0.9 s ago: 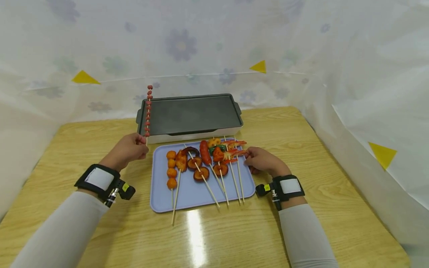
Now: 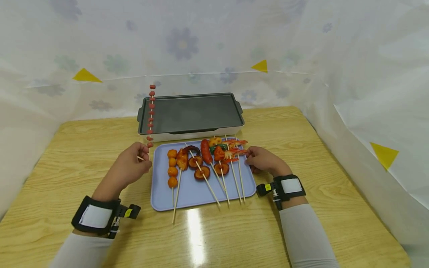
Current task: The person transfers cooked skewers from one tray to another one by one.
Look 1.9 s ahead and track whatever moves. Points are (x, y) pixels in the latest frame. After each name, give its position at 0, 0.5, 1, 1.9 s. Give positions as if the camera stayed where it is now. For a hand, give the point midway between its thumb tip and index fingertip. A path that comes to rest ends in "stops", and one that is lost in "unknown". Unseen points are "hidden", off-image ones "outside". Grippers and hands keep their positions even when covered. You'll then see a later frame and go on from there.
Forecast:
skewer of small red meat pieces: (151, 117) (153, 135) (157, 152) (160, 172)
left hand: (152, 157) (151, 177) (151, 194) (156, 210)

